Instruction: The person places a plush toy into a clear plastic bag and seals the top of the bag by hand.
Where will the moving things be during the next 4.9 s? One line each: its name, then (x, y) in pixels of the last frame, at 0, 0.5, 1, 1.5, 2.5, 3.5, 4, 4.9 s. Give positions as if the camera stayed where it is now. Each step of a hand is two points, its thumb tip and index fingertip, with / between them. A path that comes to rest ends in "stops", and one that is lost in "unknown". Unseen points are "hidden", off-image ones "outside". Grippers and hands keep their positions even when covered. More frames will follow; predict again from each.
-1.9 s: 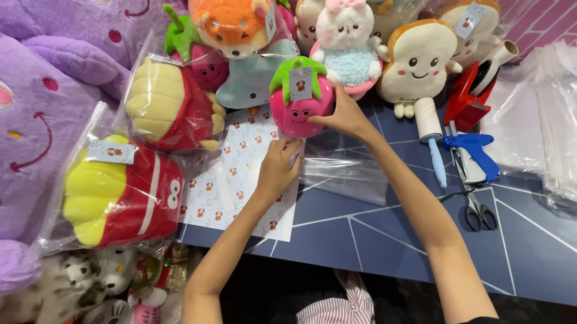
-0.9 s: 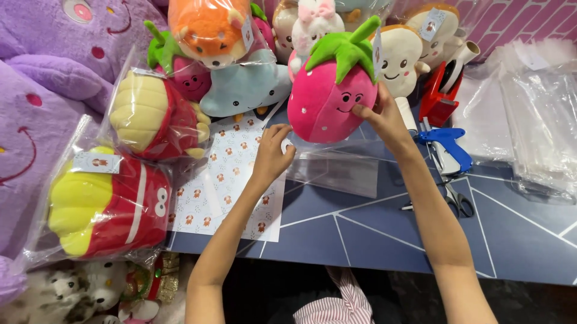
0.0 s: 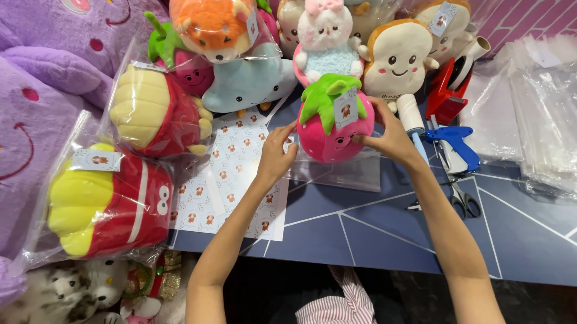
pink strawberry plush toy: (335, 121) (337, 118) (343, 111) (334, 99) (318, 102) (323, 111) (321, 116) (332, 132)
left hand: (293, 146)/(299, 122) (298, 141)/(299, 114) (319, 155)/(310, 111) (326, 141)/(301, 86) (289, 117)/(294, 96) (293, 120)/(295, 96) (290, 116)/(295, 93) (303, 128)/(303, 119)
right hand: (348, 141)/(357, 100) (350, 137)/(361, 97) (358, 131)/(369, 93) (348, 115)/(355, 78) (363, 109)/(373, 109) (370, 106)/(372, 116) (361, 100)/(359, 107) (358, 101)/(359, 109)

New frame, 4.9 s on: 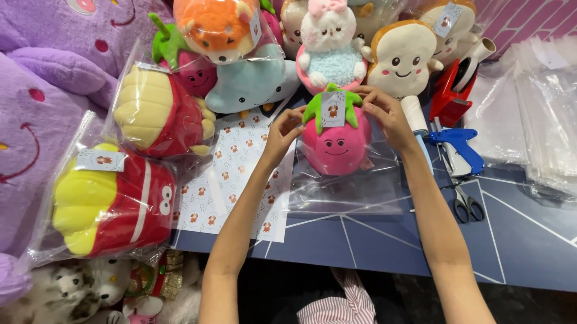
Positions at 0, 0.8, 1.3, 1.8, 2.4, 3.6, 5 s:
pink strawberry plush toy: (335, 134) (329, 137) (334, 135) (335, 133) (340, 135) (322, 131) (342, 121)
clear plastic bag: (341, 164) (335, 150) (338, 143) (338, 144) (341, 132) (325, 116) (342, 95)
left hand: (306, 130)/(306, 121) (292, 96)/(294, 96) (298, 102)/(307, 108) (320, 127)/(305, 105) (332, 105)/(337, 89) (266, 119)/(265, 69) (333, 102)/(307, 68)
right hand: (362, 104)/(362, 112) (363, 92)/(359, 97) (377, 95)/(376, 104) (370, 120)/(344, 114) (360, 99)/(353, 88) (347, 134)/(346, 99) (382, 79)/(378, 78)

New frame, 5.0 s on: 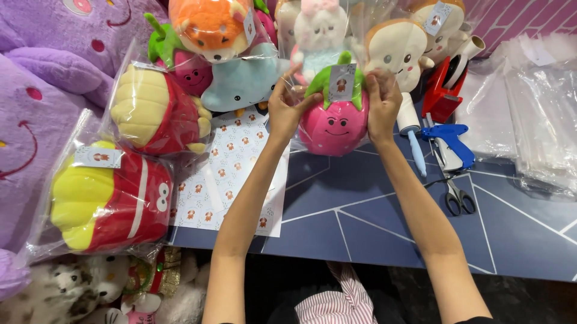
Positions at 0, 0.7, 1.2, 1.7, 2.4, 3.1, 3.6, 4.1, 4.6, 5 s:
pink strawberry plush toy: (334, 115) (332, 124) (331, 128) (324, 113) (327, 116) (329, 119) stops
clear plastic bag: (334, 90) (333, 99) (335, 102) (327, 93) (329, 98) (332, 101) stops
left hand: (325, 97)/(299, 64) (305, 111)/(304, 100) (316, 143)/(308, 102) (304, 127)/(295, 93) (303, 125)/(297, 99) (310, 128)/(302, 101) (299, 97)/(304, 87) (276, 84)/(275, 87) (283, 77)/(285, 78) (275, 73)/(277, 77)
right hand: (371, 73)/(368, 73) (382, 80)/(368, 72) (356, 116)/(361, 92) (376, 100)/(371, 79) (359, 153)/(356, 158) (347, 104)/(350, 89) (368, 107)/(358, 84) (395, 81)/(389, 89) (398, 82)/(391, 87) (397, 82)/(392, 82)

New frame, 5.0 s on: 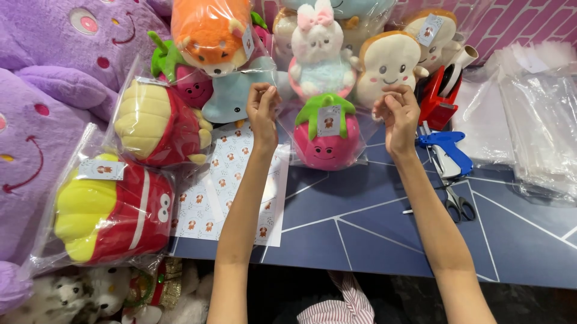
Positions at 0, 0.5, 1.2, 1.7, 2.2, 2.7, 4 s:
pink strawberry plush toy: (327, 133) (323, 127) (318, 121) (322, 118) (322, 120) (322, 120) (335, 118)
clear plastic bag: (328, 114) (325, 113) (321, 105) (325, 103) (325, 108) (324, 108) (335, 111)
left hand: (272, 86)/(273, 90) (262, 77)/(265, 82) (261, 70)/(265, 70) (259, 69)/(263, 78) (259, 71)/(265, 82) (257, 67)/(263, 70) (365, 135)/(356, 123)
right hand: (389, 93)/(385, 93) (395, 84)/(392, 91) (391, 76)/(384, 83) (400, 72)/(389, 83) (397, 75)/(386, 82) (400, 75)/(388, 86) (360, 143)/(359, 134)

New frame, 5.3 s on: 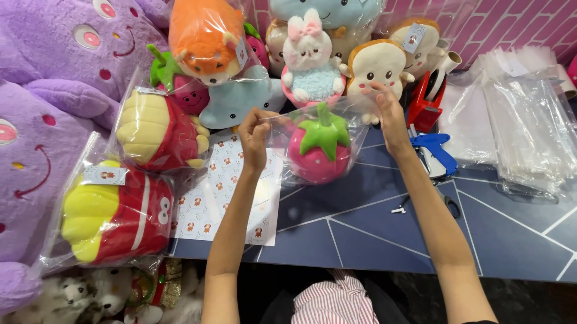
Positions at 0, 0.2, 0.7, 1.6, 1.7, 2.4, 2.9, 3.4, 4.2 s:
pink strawberry plush toy: (320, 147) (316, 144) (316, 128) (315, 121) (316, 120) (313, 133) (311, 139) (311, 126) (307, 124)
clear plastic bag: (318, 138) (316, 134) (321, 116) (317, 110) (317, 108) (315, 120) (315, 125) (313, 117) (310, 115)
left hand: (270, 122)/(271, 129) (257, 114)/(260, 118) (263, 81)/(266, 83) (257, 79)/(258, 70) (259, 83)/(254, 67) (265, 89)/(259, 84) (265, 91)/(258, 87) (260, 88)/(255, 85) (267, 91)/(265, 79)
right hand: (380, 92)/(370, 82) (371, 98)/(366, 97) (393, 83)/(393, 85) (381, 83)/(381, 80) (379, 80)/(381, 79) (382, 84)/(381, 86) (375, 100)/(374, 84) (379, 86)/(380, 84) (363, 84)/(363, 83)

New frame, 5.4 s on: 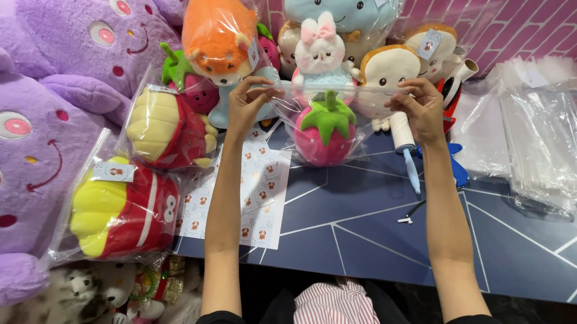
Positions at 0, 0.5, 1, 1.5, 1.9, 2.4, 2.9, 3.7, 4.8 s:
left hand: (278, 89)/(274, 80) (273, 89)/(270, 80) (274, 84)/(269, 81) (268, 86)/(267, 74) (264, 86)/(262, 75) (265, 85)/(267, 80) (264, 87)/(265, 76) (269, 85)/(254, 70) (265, 88)/(265, 81)
right hand: (396, 93)/(399, 85) (399, 93)/(400, 89) (395, 90)/(413, 84) (397, 88)/(399, 84) (393, 93)/(390, 89) (395, 90)/(390, 87) (396, 92)/(390, 83) (399, 90)/(404, 72) (399, 88)/(400, 84)

